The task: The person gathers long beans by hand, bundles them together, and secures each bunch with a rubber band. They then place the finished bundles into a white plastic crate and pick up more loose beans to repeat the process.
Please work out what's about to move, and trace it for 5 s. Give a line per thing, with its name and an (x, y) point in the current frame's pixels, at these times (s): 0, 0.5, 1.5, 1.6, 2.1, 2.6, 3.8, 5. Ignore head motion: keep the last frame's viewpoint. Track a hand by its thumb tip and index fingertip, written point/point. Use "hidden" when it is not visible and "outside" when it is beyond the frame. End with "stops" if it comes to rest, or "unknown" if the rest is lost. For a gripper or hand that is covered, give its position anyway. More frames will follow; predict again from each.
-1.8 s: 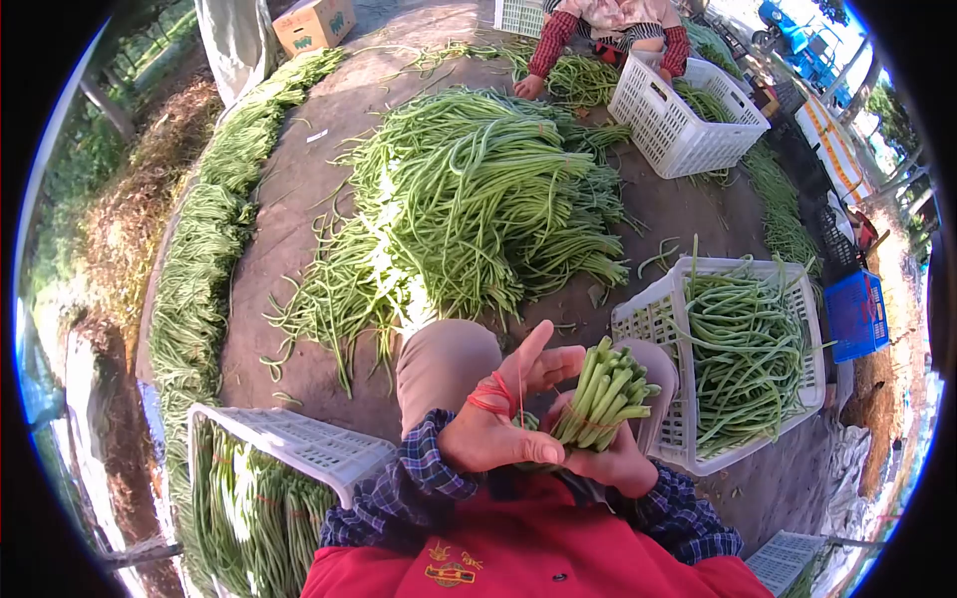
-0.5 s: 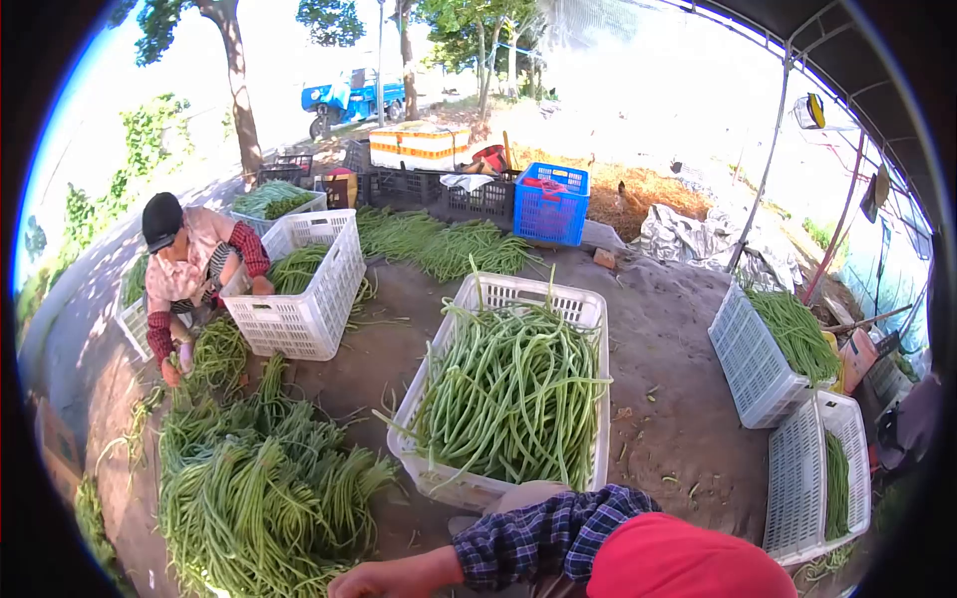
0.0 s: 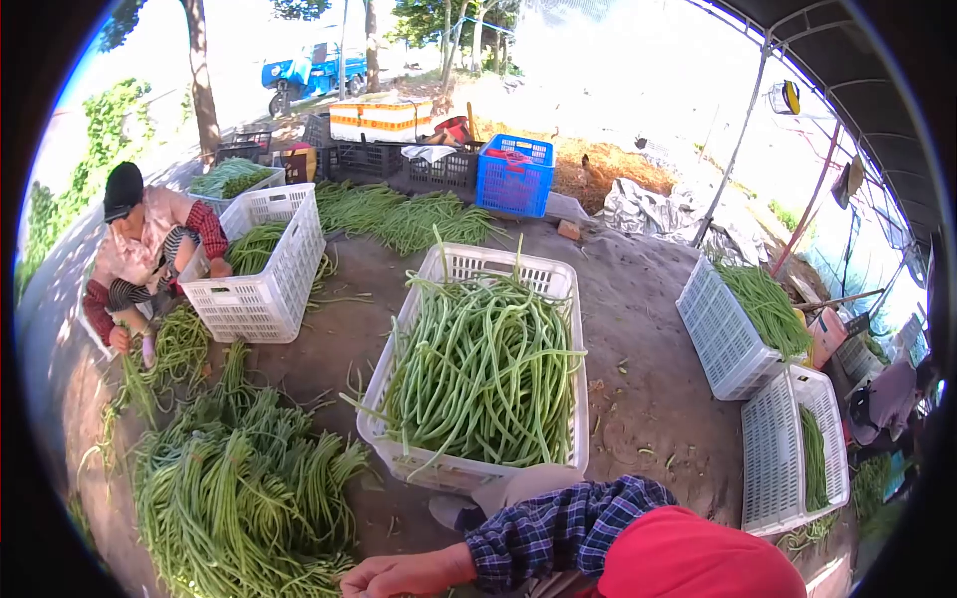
bundle of long green beans: hidden hidden hidden hidden hidden (373, 560) (401, 579) (361, 572)

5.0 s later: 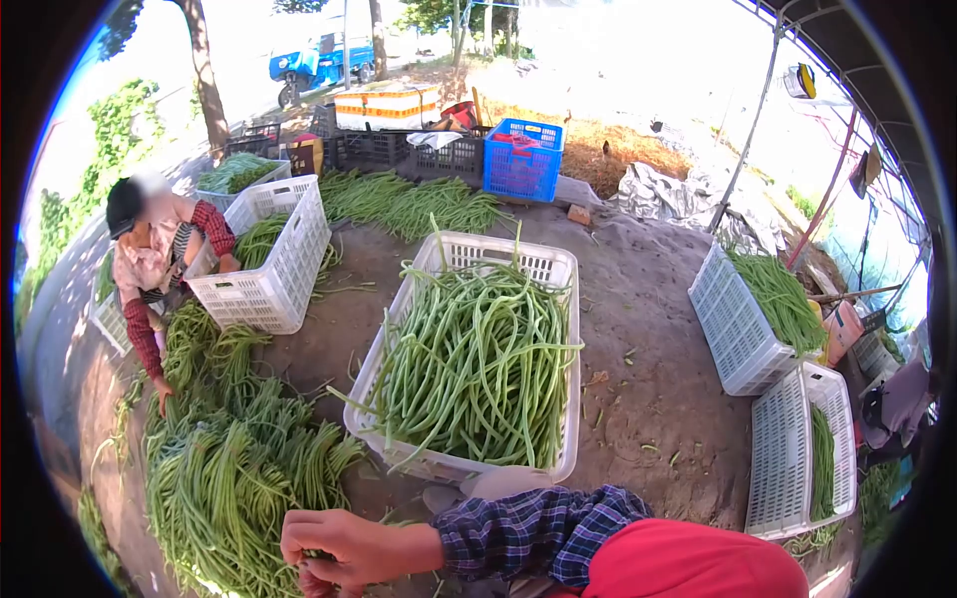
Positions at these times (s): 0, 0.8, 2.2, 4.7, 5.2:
bundle of long green beans: (318, 562) (234, 587) outside hidden hidden
left hand: (349, 571)/(327, 546) (214, 597)/(232, 569) outside unknown
right hand: (316, 564)/(297, 553) outside/(224, 570) outside unknown

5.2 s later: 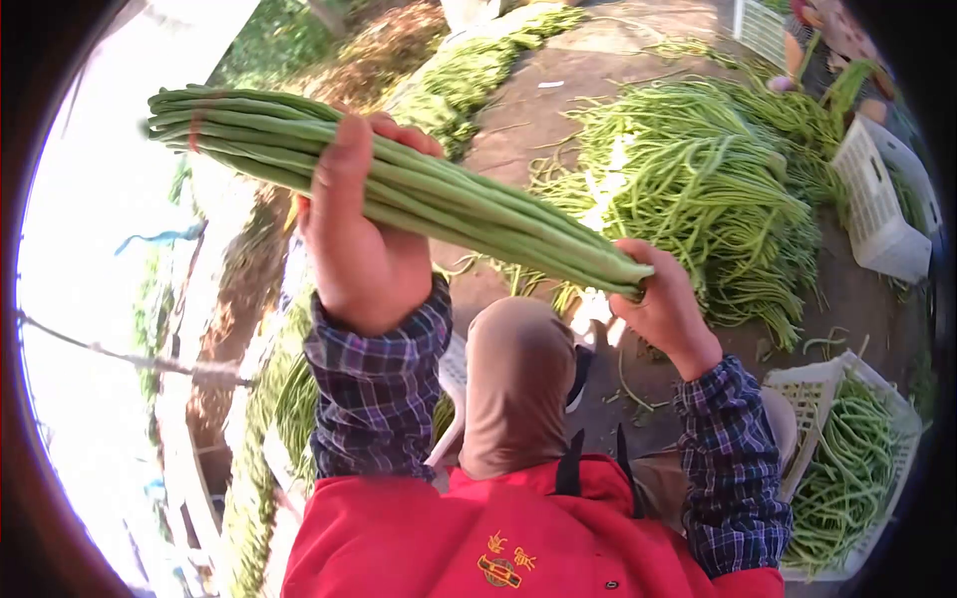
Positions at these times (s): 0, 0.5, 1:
bundle of long green beans: (401, 182) hidden (318, 392)
right hand: (622, 294)/(621, 250) (638, 271)/(637, 255) (674, 297)/(673, 284)

